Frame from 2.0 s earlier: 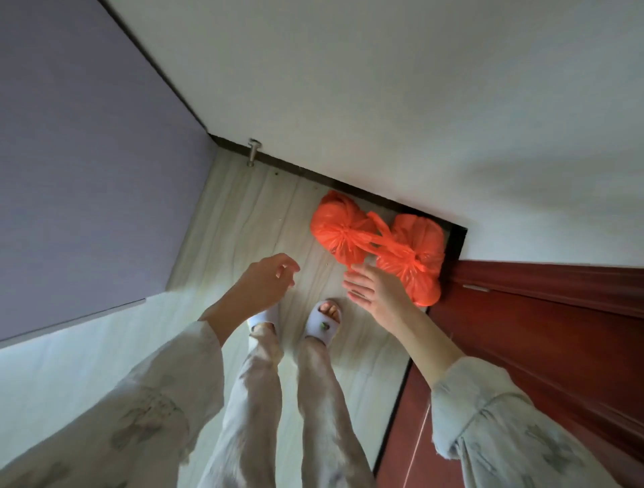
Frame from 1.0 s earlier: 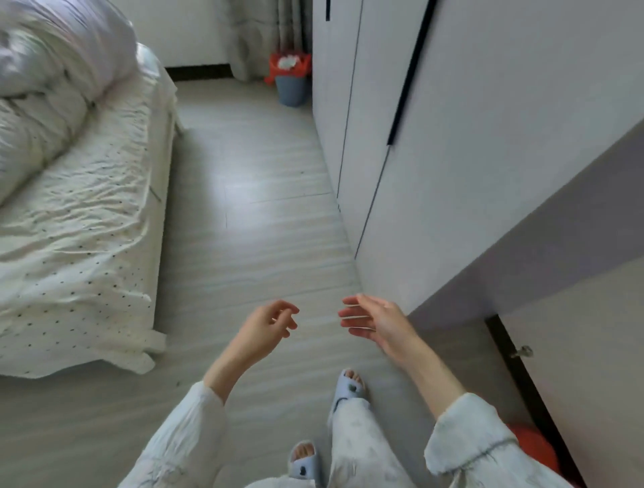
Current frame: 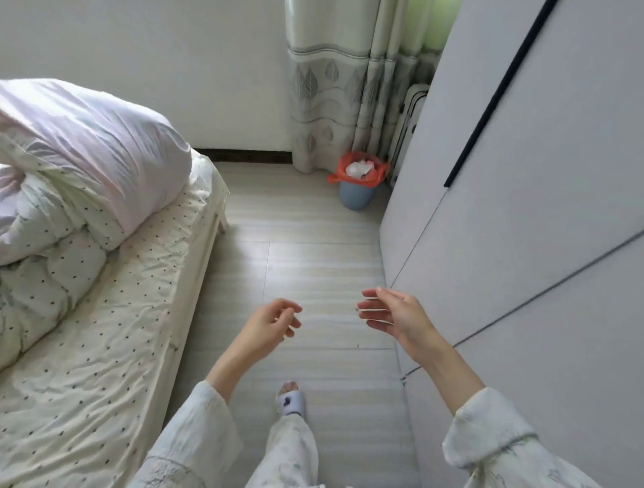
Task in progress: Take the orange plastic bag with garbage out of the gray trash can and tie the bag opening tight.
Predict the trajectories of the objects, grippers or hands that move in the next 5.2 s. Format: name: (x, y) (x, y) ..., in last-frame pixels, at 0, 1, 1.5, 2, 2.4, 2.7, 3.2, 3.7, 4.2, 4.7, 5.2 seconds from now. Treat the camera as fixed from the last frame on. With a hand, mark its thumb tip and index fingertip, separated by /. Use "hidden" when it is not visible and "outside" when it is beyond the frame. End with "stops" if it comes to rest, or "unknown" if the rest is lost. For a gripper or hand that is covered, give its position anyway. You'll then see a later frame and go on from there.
orange plastic garbage bag: (359, 170) (359, 170) (359, 170) (359, 170) (361, 173) (360, 171) (362, 144) (363, 124) (362, 110) (363, 82) (349, 110)
left hand: (290, 309)/(302, 312) (319, 99)/(326, 97) (324, 108)/(329, 111) (333, 165)/(335, 167) (332, 175)/(335, 174) (330, 167)/(332, 164) (346, 138)/(346, 136) (351, 112)/(353, 110) (351, 96)/(353, 94) (357, 67)/(359, 68) (338, 87)/(340, 90)
right hand: (377, 289)/(361, 295) (366, 91)/(359, 95) (373, 107)/(369, 108) (380, 164)/(379, 168) (381, 176)/(381, 177) (382, 170)/(380, 168) (382, 143)/(381, 139) (385, 117)/(381, 116) (388, 99)/(383, 98) (386, 72)/(380, 71) (367, 91)/(366, 91)

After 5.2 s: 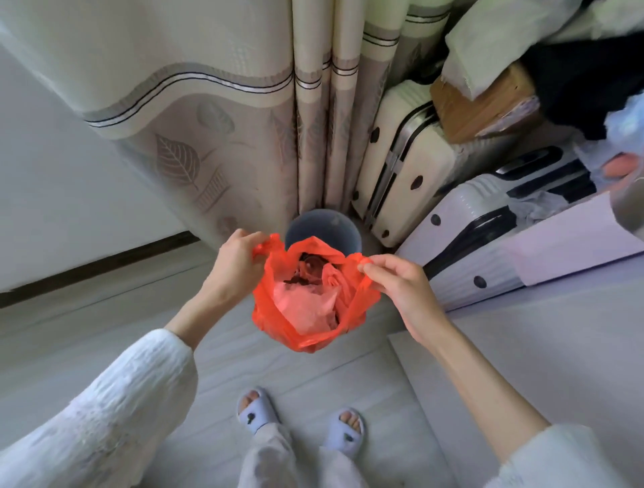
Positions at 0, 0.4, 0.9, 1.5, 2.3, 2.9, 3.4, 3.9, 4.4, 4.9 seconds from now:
orange plastic garbage bag: (313, 294) (291, 379) (299, 388) (312, 365) (304, 360) (304, 366) (303, 363) (306, 369) (306, 368) (304, 386)
left hand: (260, 245)/(268, 245) (263, 335)/(271, 334) (278, 350)/(277, 354) (299, 317)/(296, 309) (263, 320)/(271, 331) (283, 328)/(278, 328) (268, 322)/(274, 332) (280, 328)/(281, 331) (295, 331)/(297, 342) (305, 340)/(303, 346)
right hand: (358, 265)/(354, 268) (336, 358)/(333, 356) (334, 357)/(330, 355) (335, 325)/(348, 315) (354, 320)/(338, 334) (334, 335)/(337, 333) (332, 328)/(328, 339) (320, 331)/(322, 334) (325, 338)/(323, 344) (309, 342)/(311, 352)

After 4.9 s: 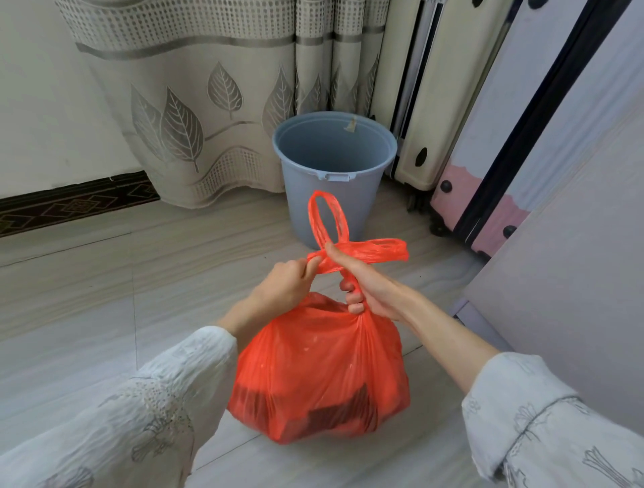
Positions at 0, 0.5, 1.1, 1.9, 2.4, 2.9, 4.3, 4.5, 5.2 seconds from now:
orange plastic garbage bag: (320, 366) (310, 340) (317, 342) (323, 331) (345, 323) (358, 331) (287, 297) (295, 330) (321, 361)
left hand: (317, 257)/(312, 277) (304, 265)/(289, 273) (311, 271)/(307, 277) (275, 215)/(283, 207) (223, 245)/(224, 235) (243, 240)/(237, 233) (216, 204)/(226, 215) (239, 209)/(245, 222) (303, 234)/(314, 258)
right hand: (327, 242)/(332, 270) (339, 244)/(348, 278) (337, 264)/(330, 262) (389, 218)/(366, 232) (438, 285)/(447, 280) (428, 241)/(414, 257) (353, 214)/(362, 244) (365, 225)/(371, 255) (344, 276)/(349, 276)

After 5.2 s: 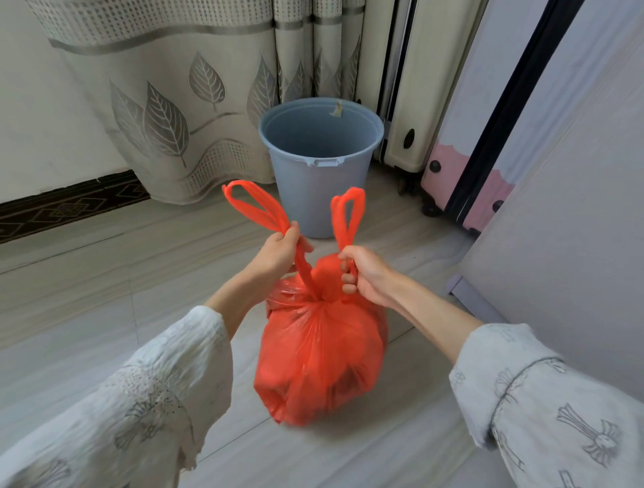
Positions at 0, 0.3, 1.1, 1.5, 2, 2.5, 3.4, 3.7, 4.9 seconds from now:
orange plastic garbage bag: (321, 342) (312, 336) (322, 339) (331, 332) (341, 327) (338, 338) (327, 340) stops
left hand: (295, 220)/(307, 242) (304, 218)/(312, 232) (330, 284)/(327, 287) (325, 233)/(302, 257) (361, 283)/(352, 316) (354, 284)/(352, 275) (337, 288)/(335, 293) (338, 283)/(344, 286) (334, 289)/(338, 279)
right hand: (338, 259)/(343, 258) (327, 272)/(325, 280) (333, 257)/(334, 280) (337, 253)/(335, 282) (363, 246)/(370, 263) (353, 251)/(363, 267) (351, 284)/(344, 277) (347, 279)/(338, 269) (352, 293)/(340, 279)

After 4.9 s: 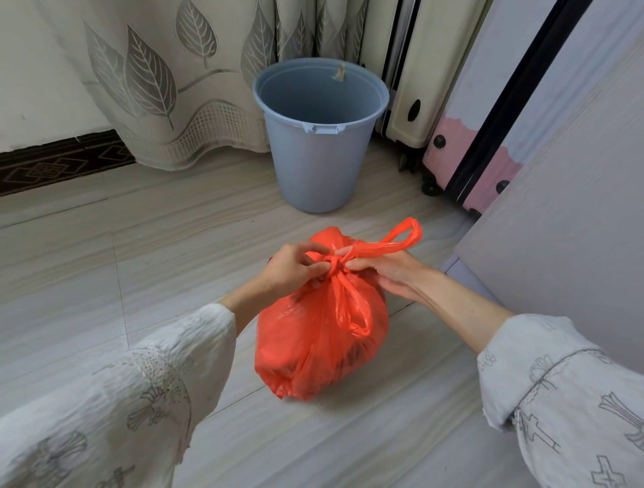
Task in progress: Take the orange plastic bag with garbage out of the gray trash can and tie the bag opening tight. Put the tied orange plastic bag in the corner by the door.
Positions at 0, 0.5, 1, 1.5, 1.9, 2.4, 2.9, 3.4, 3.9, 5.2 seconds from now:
orange plastic garbage bag: (321, 317) (328, 319) (357, 310) (360, 306) (384, 215) hidden hidden hidden hidden hidden
left hand: (328, 265)/(333, 255) (333, 271)/(334, 274) (345, 269)/(350, 275) (331, 273)/(329, 278) (362, 247)/(357, 239) unknown
right hand: (347, 269)/(335, 255) (352, 255)/(357, 253) (379, 233)/(392, 231) (385, 241)/(384, 241) (444, 173)/(460, 160) unknown

